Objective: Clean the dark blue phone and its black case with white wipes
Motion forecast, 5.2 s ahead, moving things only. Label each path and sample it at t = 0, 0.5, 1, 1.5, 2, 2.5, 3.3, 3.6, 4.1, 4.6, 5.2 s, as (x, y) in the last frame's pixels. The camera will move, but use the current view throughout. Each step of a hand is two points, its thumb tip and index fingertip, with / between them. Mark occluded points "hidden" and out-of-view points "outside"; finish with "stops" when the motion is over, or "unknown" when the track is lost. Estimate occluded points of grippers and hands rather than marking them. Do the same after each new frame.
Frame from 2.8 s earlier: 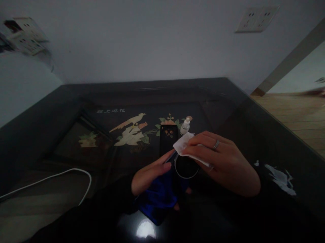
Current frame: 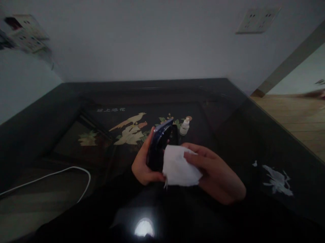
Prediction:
dark blue phone: hidden (160, 156) (160, 157) (153, 149) (156, 151) (153, 146) (158, 148) (157, 149) (156, 148) (150, 145) (151, 146)
white wipe: (180, 165) (204, 129) (171, 149) (171, 183) (168, 169) (199, 135) (177, 150) (171, 222) (205, 127) (200, 135) (200, 145)
right hand: (182, 152)/(178, 154) (206, 124)/(205, 119) (176, 164)/(166, 161) (183, 174)/(172, 181) (170, 185)/(156, 184) (206, 127)/(199, 127) (177, 162)/(163, 158) (171, 211)/(152, 215) (207, 124)/(198, 120) (201, 137)/(195, 131) (180, 148)/(185, 152)

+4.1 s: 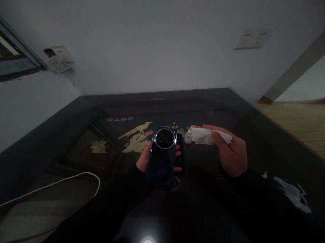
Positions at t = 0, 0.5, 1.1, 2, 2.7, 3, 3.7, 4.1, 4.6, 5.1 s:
dark blue phone: (161, 156) (156, 153) (157, 154) (157, 154) (176, 156) (180, 162) (180, 162) (181, 159) (176, 159) (173, 161)
black phone case: (180, 154) (180, 154) (180, 154) (176, 156) (168, 150) (165, 148) (159, 161) (163, 160) (164, 163) (170, 163)
white wipe: (207, 136) (204, 144) (204, 154) stops
left hand: (152, 139)/(173, 141) (159, 143)/(167, 145) (164, 150)/(165, 145) (165, 152)/(166, 143) (170, 151)/(164, 137) (161, 150)/(157, 136) (158, 155)/(157, 141) (161, 156)/(158, 144) (170, 161)/(161, 145) (169, 164)/(158, 145)
right hand: (210, 134)/(201, 130) (206, 146)/(200, 139) (185, 157)/(190, 161) (183, 155)/(186, 157) (176, 159)/(177, 139) (184, 151)/(180, 138) (184, 152)/(183, 137) (182, 153)/(185, 135) (177, 156)/(180, 139) (174, 160)/(176, 140)

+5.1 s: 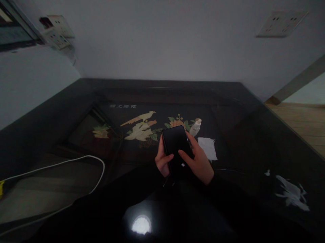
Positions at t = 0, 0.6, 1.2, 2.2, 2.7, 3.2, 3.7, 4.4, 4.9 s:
dark blue phone: (178, 152) (175, 151) (167, 145) (172, 149) (184, 165) (183, 163) (174, 148) (178, 146) (178, 141)
black phone case: (175, 154) (174, 153) (167, 147) (172, 151) (184, 166) (182, 164) (174, 150) (178, 147) (178, 142)
left hand: (174, 154)/(163, 135) (175, 156)/(163, 133) (168, 143)/(156, 129) (172, 151)/(161, 132) (182, 168)/(175, 140) (181, 163)/(173, 138) (173, 146)/(163, 130) (172, 126)/(171, 126) (174, 124)/(173, 124)
right hand: (179, 150)/(183, 131) (182, 151)/(188, 132) (179, 164)/(173, 158) (182, 160)/(181, 162) (193, 141)/(184, 137) (194, 138)/(187, 134) (183, 164)/(183, 145) (187, 160)/(188, 140) (183, 160)/(182, 140)

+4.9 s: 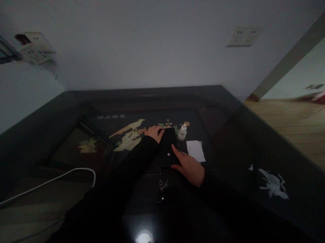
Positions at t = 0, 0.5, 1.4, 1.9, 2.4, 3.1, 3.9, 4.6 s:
white wipe: (196, 151) (196, 151) (186, 152) stops
left hand: (163, 130)/(162, 130) (163, 131)/(162, 130) (167, 137)/(168, 129) (148, 130)/(151, 126) (132, 133)/(134, 132) (133, 134)/(136, 133) (136, 134)/(138, 134) (168, 171)/(160, 141)
right hand: (173, 165)/(171, 145) (174, 167)/(172, 147) (188, 158)/(183, 150) (212, 141)/(206, 141) (216, 138)/(212, 142) (214, 138)/(210, 142) (214, 138)/(209, 142) (182, 152)/(177, 143)

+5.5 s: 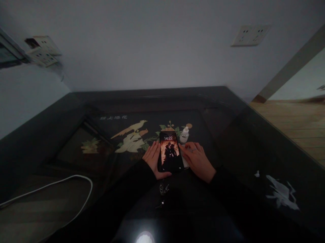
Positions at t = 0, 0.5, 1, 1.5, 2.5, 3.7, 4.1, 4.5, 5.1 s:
dark blue phone: (170, 151) (170, 151) (170, 151) (170, 151) (166, 153) (178, 158) (178, 160) (177, 165) (179, 165)
black phone case: (170, 153) (170, 152) (170, 152) (170, 152) (166, 154) (178, 160) (178, 160) (177, 165) (179, 164)
left hand: (169, 174)/(160, 144) (170, 174)/(160, 144) (169, 175)/(161, 144) (169, 175)/(160, 144) (155, 135)/(155, 132) (153, 163)/(155, 147) (152, 165)/(157, 158) (150, 169)/(150, 170) (151, 170)/(154, 171)
right hand: (184, 154)/(178, 145) (184, 154)/(178, 144) (184, 154)/(178, 145) (184, 153)/(177, 144) (175, 172)/(176, 147) (197, 154)/(192, 150) (195, 159)/(185, 153) (193, 169)/(182, 160) (195, 168)/(184, 159)

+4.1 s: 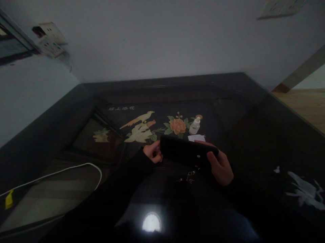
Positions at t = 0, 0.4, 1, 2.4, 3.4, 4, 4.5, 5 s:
dark blue phone: (188, 151) (187, 156) (190, 156) (192, 157) (191, 160) (191, 187) (189, 153) (186, 151)
black phone case: (188, 151) (187, 156) (190, 155) (191, 156) (191, 159) (191, 185) (189, 154) (186, 152)
left hand: (161, 155)/(165, 148) (159, 159)/(159, 160) (160, 160)/(163, 161) (161, 155)/(168, 143) (158, 156)/(167, 151) (159, 149)/(166, 148) (169, 171)/(168, 137) (167, 163)/(167, 138)
right hand: (207, 151)/(196, 144) (205, 161)/(193, 151) (208, 160)/(196, 150) (207, 152)/(198, 148) (206, 164)/(196, 154) (213, 175)/(202, 172) (206, 141)/(202, 143) (205, 140)/(199, 142)

